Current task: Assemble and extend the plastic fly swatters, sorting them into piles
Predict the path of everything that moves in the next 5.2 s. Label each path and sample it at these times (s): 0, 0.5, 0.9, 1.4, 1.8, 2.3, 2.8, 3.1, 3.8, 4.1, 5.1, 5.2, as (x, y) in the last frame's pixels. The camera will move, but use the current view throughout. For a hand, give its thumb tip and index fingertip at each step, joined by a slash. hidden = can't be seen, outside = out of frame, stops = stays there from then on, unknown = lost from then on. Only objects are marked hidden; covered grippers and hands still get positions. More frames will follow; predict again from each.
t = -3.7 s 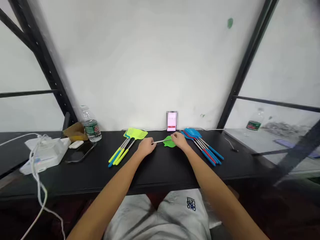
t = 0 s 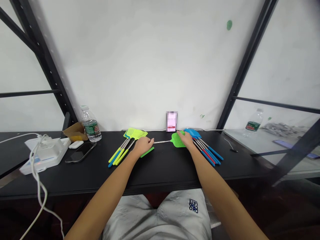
green fly swatter head: (178, 140) (178, 141) (178, 138) (178, 143) (178, 140) (178, 143) (176, 127) (183, 130) (192, 125) (189, 125) (185, 126) (183, 126)
metal swatter rod: (162, 142) (162, 142) (162, 141) (163, 142) (162, 141) (163, 143) (158, 135) (164, 137) (169, 137) (167, 139) stops
green swatter handle: (147, 152) (147, 152) (147, 152) (147, 152) (147, 152) (147, 152) (147, 152) (146, 153) (144, 156) (154, 147) (158, 144) (158, 143)
left hand: (154, 139)/(150, 147) (155, 139)/(150, 147) (155, 138)/(149, 147) (156, 138)/(150, 146) (155, 138)/(150, 147) (156, 138)/(151, 146) (151, 133)/(149, 144) (160, 139)/(154, 147) (155, 148)/(151, 146) (154, 148)/(154, 147) (160, 143)/(159, 144) (160, 143)/(160, 144)
right hand: (178, 131)/(181, 134) (176, 134)/(180, 134) (178, 128)/(182, 133) (175, 134)/(181, 137) (177, 130)/(181, 133) (177, 131)/(181, 135) (185, 124)/(183, 131) (168, 132)/(169, 140) (177, 127)/(180, 135) (175, 129)/(177, 136) (170, 130)/(173, 139) (169, 131)/(171, 139)

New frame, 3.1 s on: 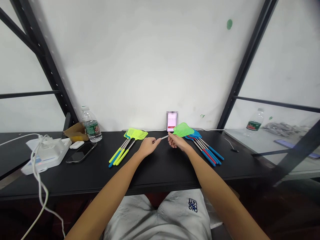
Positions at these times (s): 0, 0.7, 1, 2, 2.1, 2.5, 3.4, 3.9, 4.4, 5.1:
green fly swatter head: (183, 130) (192, 124) (190, 125) (185, 126) (184, 126) (182, 127) (192, 126) (190, 127) stops
green swatter handle: (147, 153) (144, 156) (155, 147) (158, 144) (158, 143) (158, 143) hidden hidden hidden hidden
left hand: (160, 139)/(154, 147) (155, 148)/(151, 146) (154, 148)/(154, 147) (160, 143)/(160, 144) stops
right hand: (168, 132)/(169, 140) (178, 127)/(180, 135) (175, 129)/(178, 136) (170, 130)/(173, 139) (169, 131)/(172, 139) (168, 132)/(172, 139) (178, 130)/(183, 134) (172, 132)/(175, 137) (170, 132)/(173, 138) (176, 130)/(178, 134)

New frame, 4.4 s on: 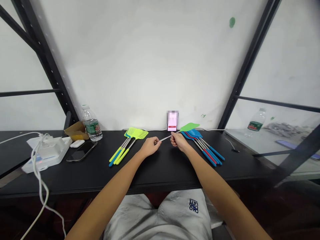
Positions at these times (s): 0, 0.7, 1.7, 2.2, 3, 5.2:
green fly swatter head: (189, 127) (190, 127) (190, 125) (186, 126) (182, 131) (187, 124)
green swatter handle: hidden hidden hidden (140, 151) (140, 149) (162, 143)
right hand: (170, 132)/(173, 138) (176, 130)/(179, 134) (182, 125)/(184, 130) (177, 128)/(179, 133) (172, 131)/(172, 137) (172, 130)/(171, 135)

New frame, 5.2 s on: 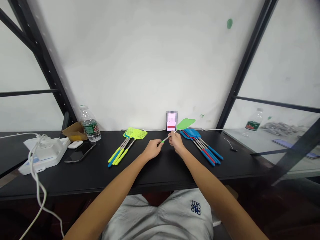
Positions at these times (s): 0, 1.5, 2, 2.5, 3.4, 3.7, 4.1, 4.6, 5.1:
green fly swatter head: (186, 124) hidden (195, 128) (191, 133) stops
metal swatter rod: (167, 138) hidden (203, 137) hidden hidden hidden hidden hidden hidden
green swatter handle: (161, 143) hidden (215, 153) (213, 155) (216, 156) stops
yellow fly swatter head: (140, 135) (140, 135) (140, 135) (140, 135) (146, 136) (154, 136) (165, 127) (166, 133) (166, 133)
metal swatter rod: (131, 144) (131, 144) (131, 144) (131, 144) (144, 143) (150, 143) (157, 139) hidden hidden
yellow swatter handle: (122, 157) (122, 157) (122, 157) (122, 157) (140, 161) (140, 163) (144, 162) (143, 165) (142, 165)
left hand: (163, 143)/(162, 148) (159, 139)/(157, 142) (153, 140)/(152, 142) (147, 140)/(145, 139) (145, 145)/(143, 145) (151, 144)/(148, 145) (159, 140)/(157, 143) (160, 143)/(159, 148) (159, 143)/(158, 148)

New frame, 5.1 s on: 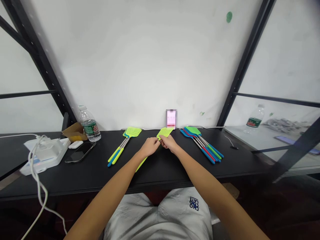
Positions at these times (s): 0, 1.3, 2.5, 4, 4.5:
metal swatter rod: hidden hidden hidden (167, 135) (158, 138)
yellow fly swatter head: (166, 132) (167, 130) (165, 139) (168, 140) (168, 140)
metal swatter rod: hidden (159, 138) (158, 140) (167, 135) (158, 138)
yellow swatter handle: (141, 164) (141, 161) hidden (153, 141) (150, 142)
left hand: (158, 142)/(157, 147) (161, 138)/(153, 147) (160, 141)/(155, 148) (156, 142)/(153, 144) (151, 143)/(149, 144)
right hand: (160, 136)/(161, 140) (173, 127)/(174, 129) (163, 133)/(165, 139) (178, 127)/(176, 133) (164, 137)/(167, 141)

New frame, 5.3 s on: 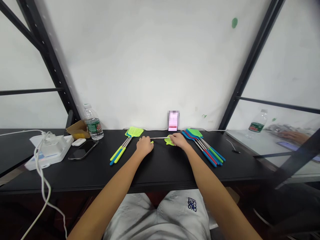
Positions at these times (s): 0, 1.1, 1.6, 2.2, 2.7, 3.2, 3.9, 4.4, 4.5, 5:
yellow fly swatter head: (170, 141) (170, 141) (170, 141) (170, 141) (170, 141) (171, 140) (174, 145) (176, 137) (176, 134) (180, 132)
metal swatter rod: (160, 138) (166, 136) (167, 136) (167, 138) (167, 138) (162, 133) (164, 134) stops
left hand: (153, 143)/(149, 142) (151, 141)/(150, 141) (152, 141)/(153, 142) (159, 142)/(159, 143) (160, 142)/(160, 144) (157, 138)/(156, 140) (158, 140)/(157, 142) stops

